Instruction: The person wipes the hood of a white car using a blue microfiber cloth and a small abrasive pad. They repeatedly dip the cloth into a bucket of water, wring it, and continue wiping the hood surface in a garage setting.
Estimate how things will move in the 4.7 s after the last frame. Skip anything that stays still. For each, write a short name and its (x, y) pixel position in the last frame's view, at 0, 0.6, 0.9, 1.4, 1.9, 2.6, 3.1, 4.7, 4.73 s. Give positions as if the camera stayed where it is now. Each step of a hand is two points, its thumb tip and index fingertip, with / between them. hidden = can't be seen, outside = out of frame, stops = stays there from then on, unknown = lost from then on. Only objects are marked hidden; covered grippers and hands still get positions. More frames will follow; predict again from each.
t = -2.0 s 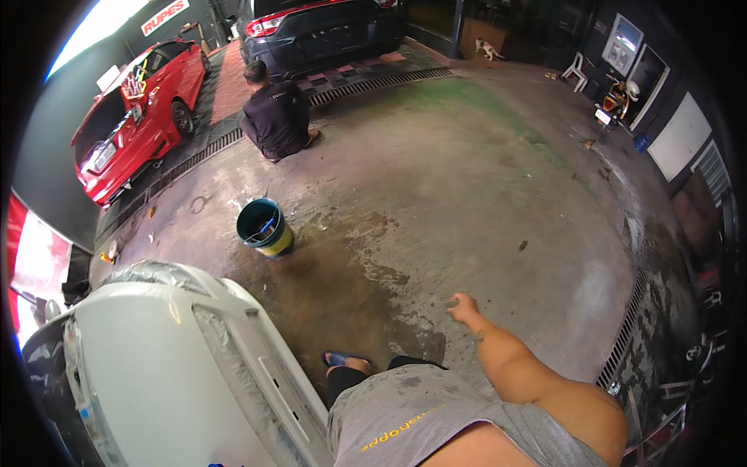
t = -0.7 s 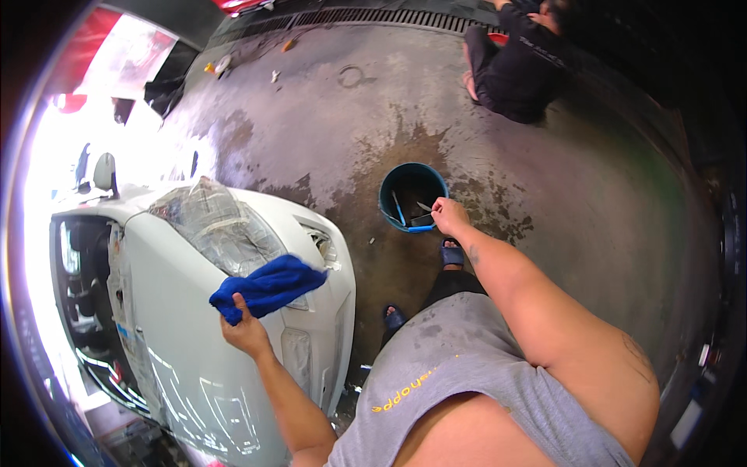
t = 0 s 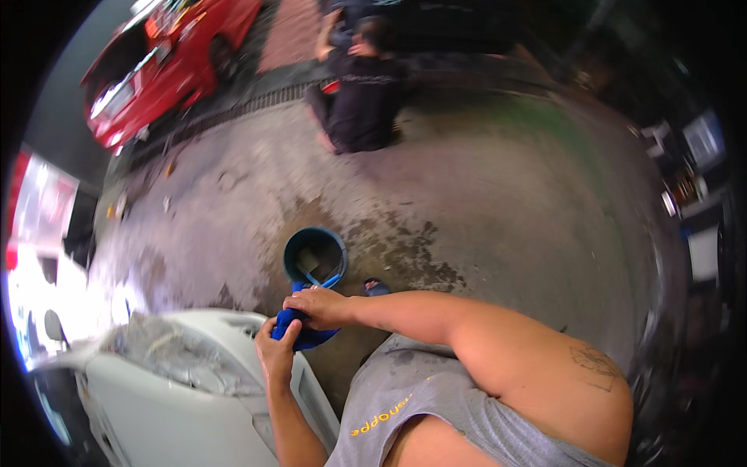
blue microfiber cloth: (301, 330) (435, 334) (501, 332) (579, 344) (615, 357) (603, 337) (584, 326) outside outside
left hand: (301, 323)/(290, 324) (409, 342)/(395, 335) (497, 339)/(485, 338) (591, 336)/(597, 333) (615, 328)/(619, 321) (582, 290)/(572, 286) (582, 273)/(578, 286) outside outside
right hand: (306, 324)/(290, 310) (450, 286)/(445, 279) (509, 309)/(525, 297) (576, 349)/(577, 344) (617, 384)/(627, 373) (611, 322)/(611, 320) (623, 364)/(607, 363) outside outside

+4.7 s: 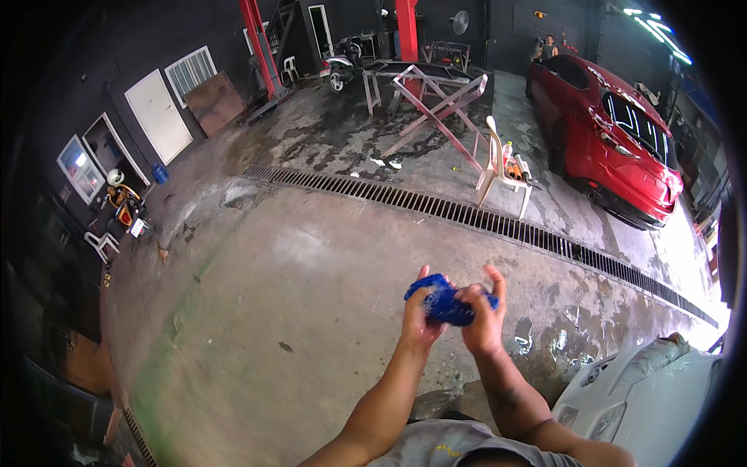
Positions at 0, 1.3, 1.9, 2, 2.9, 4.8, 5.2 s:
blue microfiber cloth: (447, 304) (550, 300) (449, 218) (422, 229) (405, 165) (476, 423) (471, 437)
left hand: (431, 287)/(428, 271) (550, 334)/(554, 329) (440, 248)/(430, 240) (403, 239)/(414, 239) (418, 150)/(413, 145) (478, 421)/(468, 428) (470, 423)/(459, 448)
right hand: (470, 293)/(478, 275) (545, 273)/(542, 277) (443, 200)/(442, 199) (413, 229)/(411, 224) (372, 143)/(362, 142) (435, 278)/(425, 269) (450, 415)/(453, 421)

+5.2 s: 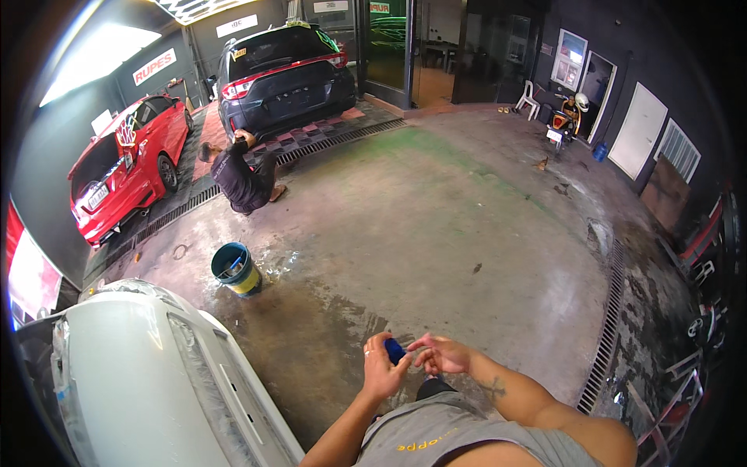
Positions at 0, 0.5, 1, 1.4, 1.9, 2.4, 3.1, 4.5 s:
blue microfiber cloth: (394, 350) (323, 306) (307, 267) (333, 232) (313, 228) (265, 243) (291, 240) (178, 303)
left hand: (409, 355)/(390, 336) (307, 291)/(299, 283) (287, 259)/(279, 278) (325, 258)/(317, 248) (288, 222)/(289, 226) (219, 203)/(228, 205) (229, 245)/(249, 244) (179, 274)/(162, 253)
right hand: (424, 342)/(409, 351) (339, 337)/(330, 335) (322, 256)/(314, 252) (357, 205)/(353, 195) (338, 206)/(327, 199) (328, 261)/(324, 254) (343, 200)/(326, 213) (177, 274)/(165, 284)

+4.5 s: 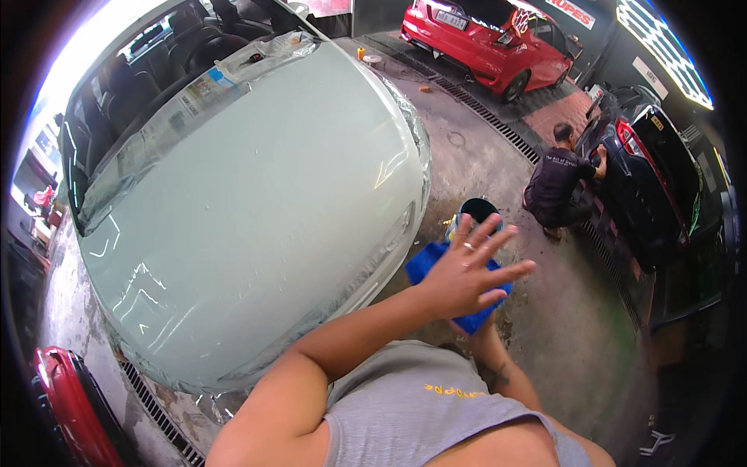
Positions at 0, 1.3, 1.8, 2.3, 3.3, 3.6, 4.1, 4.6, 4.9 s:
blue microfiber cloth: (458, 286) (324, 61) (313, 72) (265, 178) (360, 95) (379, 123) (181, 171) (185, 270) (340, 197)
left hand: (504, 294)/(531, 265) (230, 240)/(205, 240) (235, 244)/(210, 242) (230, 235)/(199, 236) (242, 215)/(217, 216) (255, 213)/(226, 214) (232, 291)/(205, 271) (156, 401)/(140, 400) (183, 435)/(169, 436)
right hand: (496, 274)/(475, 252) (319, 64)/(325, 48) (309, 82)/(302, 63) (273, 200)/(250, 182) (347, 93)/(359, 73) (367, 120)/(377, 98) (163, 191)/(163, 158) (179, 306)/(162, 279) (307, 202)/(333, 173)

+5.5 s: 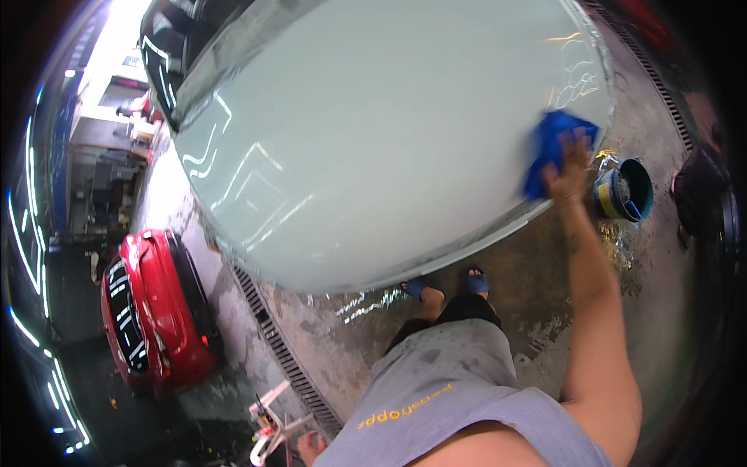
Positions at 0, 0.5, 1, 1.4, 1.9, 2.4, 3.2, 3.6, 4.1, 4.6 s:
blue microfiber cloth: (558, 152) (351, 249) (224, 170) (336, 261) (214, 200) (188, 154) (190, 147) (222, 162) hidden hidden
left hand: (321, 438)/(311, 430) (309, 371)/(303, 364) (267, 372)/(266, 371) (305, 379)/(306, 379) (277, 319)/(278, 317) (243, 293)/(244, 294) (193, 148)/(183, 131) (214, 156)/(217, 154) (221, 150)/(209, 141) (224, 147)/(212, 134)
right hand: (542, 161)/(562, 130) (349, 281)/(326, 262) (210, 184)/(203, 153) (342, 288)/(319, 277) (215, 217)/(201, 197) (189, 164)/(181, 148) (211, 174)/(212, 152) (220, 198)/(221, 177) stops

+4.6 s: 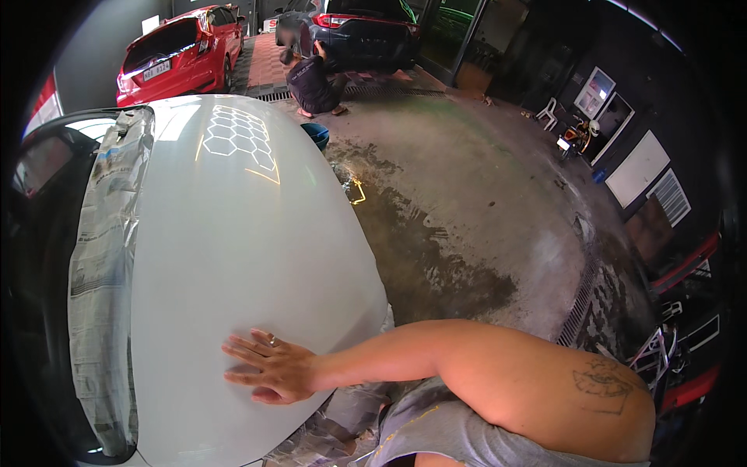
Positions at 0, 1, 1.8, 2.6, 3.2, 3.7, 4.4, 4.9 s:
blue microfiber cloth: hidden (491, 359) (531, 368) (546, 380) (552, 380) (504, 333) (563, 275) (517, 403)
left hand: (191, 445)/(167, 454) (498, 371)/(454, 345) (495, 391)/(489, 399) (495, 415)/(494, 417) (529, 384)/(521, 390) (478, 433)/(464, 427) (488, 398)/(477, 394) (470, 408)/(481, 387)
right hand: (258, 394)/(229, 374) (505, 349)/(479, 354) (564, 327)/(559, 322) (587, 321)/(580, 324) (574, 378)/(565, 361) (541, 263)/(533, 254) (571, 244)/(569, 235) (559, 401)/(562, 401)

